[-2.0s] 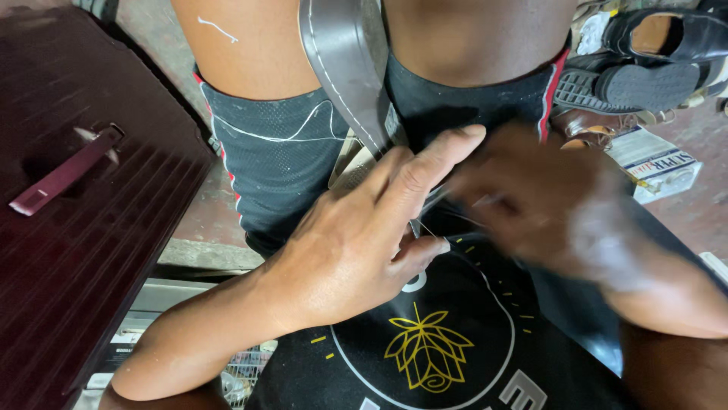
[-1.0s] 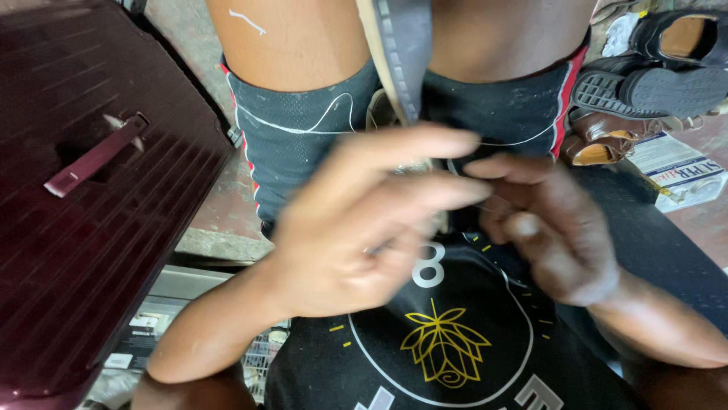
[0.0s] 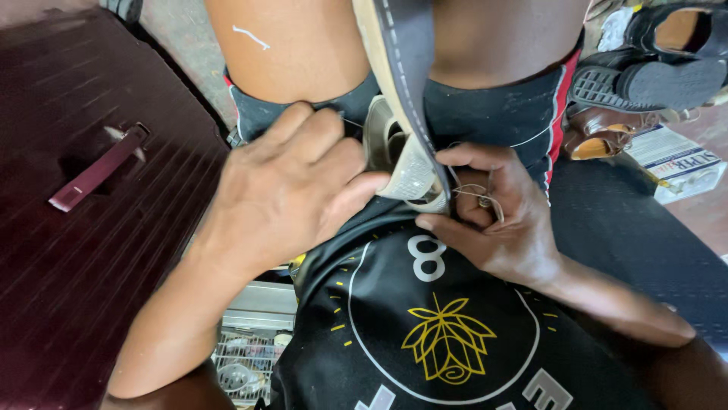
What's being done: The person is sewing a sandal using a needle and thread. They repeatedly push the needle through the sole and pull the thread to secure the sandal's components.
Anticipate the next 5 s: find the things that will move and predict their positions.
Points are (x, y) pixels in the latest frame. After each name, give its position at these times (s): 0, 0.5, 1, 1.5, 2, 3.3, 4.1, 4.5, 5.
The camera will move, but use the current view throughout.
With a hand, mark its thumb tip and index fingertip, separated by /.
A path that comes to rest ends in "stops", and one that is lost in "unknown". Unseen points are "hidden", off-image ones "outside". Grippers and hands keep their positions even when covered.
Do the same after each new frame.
grey-soled sandal with beige straps: (405, 102) (401, 97) (403, 96) (390, 98) (400, 96) (406, 90) (345, 93) (353, 102) (373, 102)
sewing awl needle: (483, 202) (481, 202) hidden hidden hidden hidden (500, 181) (441, 214) (438, 207)
white sewing thread: (469, 194) (308, 155) (465, 187) (455, 191) (479, 190) (309, 82) (496, 122) stops
left hand: (372, 186)/(329, 182) (190, 81)/(148, 87) (367, 171)/(335, 156) (352, 133)/(312, 160) (371, 161)/(368, 142) (434, 193)/(413, 156) (368, 206)/(361, 181) (376, 213)/(369, 185) (391, 210)/(386, 187)
right hand: (426, 222)/(447, 156) (423, 221)/(443, 155) (487, 246)/(500, 152) (430, 227)/(461, 174) (513, 179)/(518, 195) (500, 162)/(491, 190) (552, 188)/(530, 161) (477, 233)/(447, 202) (494, 224)/(449, 196)

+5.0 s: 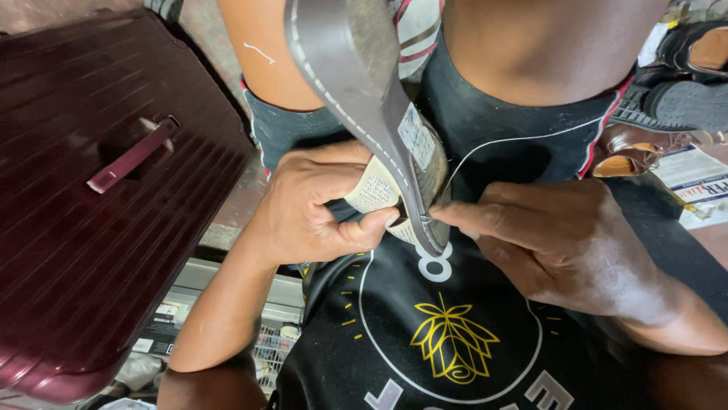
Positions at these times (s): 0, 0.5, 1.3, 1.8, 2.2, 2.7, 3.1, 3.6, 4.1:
grey-soled sandal with beige straps: (381, 120) (416, 126) (426, 124) (424, 128) (424, 126) (434, 122) (441, 114) (438, 109) (433, 120)
sewing awl needle: (435, 214) (450, 200) (456, 199) (450, 201) hidden hidden hidden (491, 184) hidden
white sewing thread: (495, 142) (495, 142) (495, 142) (487, 146) (483, 142) (371, 137) (342, 156) (373, 185) (509, 138)
left hand: (391, 214)/(388, 194) (415, 211)/(418, 156) (429, 221)/(406, 185) (427, 220)/(391, 187) (429, 217)/(400, 181) (339, 171)/(329, 176) (149, 135)/(142, 140) (331, 174)/(337, 181) (404, 173)/(390, 170)
right hand: (485, 233)/(443, 206) (494, 217)/(459, 189) (492, 222)/(467, 197) (483, 215)/(463, 194) (477, 203)/(468, 191) (483, 199)/(488, 192) (493, 194)/(491, 184) (493, 199)/(482, 178) (499, 198)/(483, 186)

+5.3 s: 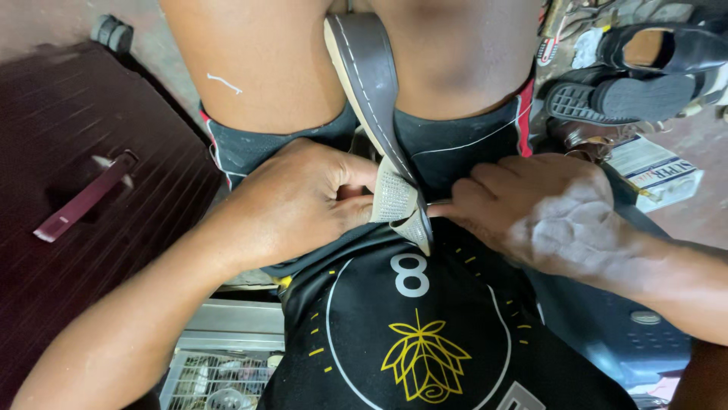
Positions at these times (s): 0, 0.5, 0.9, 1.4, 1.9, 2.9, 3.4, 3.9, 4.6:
grey-soled sandal with beige straps: (381, 134) (378, 123) (364, 119) (372, 127) (371, 132) (369, 122) (367, 120) (361, 124) (366, 134)
sewing awl needle: hidden hidden hidden hidden (431, 241) (588, 146) (421, 184) (444, 197) (476, 215)
white sewing thread: (461, 147) (462, 148) (435, 197) (457, 202) (410, 175) (458, 187) (322, 169) (417, 219) (438, 206)
left hand: (380, 207)/(395, 197) (433, 233)/(393, 165) (423, 236)/(404, 183) (444, 222)/(447, 196) (394, 202)/(393, 190) (433, 252)/(425, 132) (434, 245)/(422, 118) (434, 248)/(419, 118) (331, 197)/(326, 156)
right hand: (439, 214)/(485, 208) (438, 211)/(502, 209) (472, 208)/(538, 204) (464, 223)/(528, 213) (413, 215)/(419, 192) (542, 93)/(551, 102) (409, 200)/(421, 182) (660, 83)/(682, 46) (479, 232)/(462, 178)

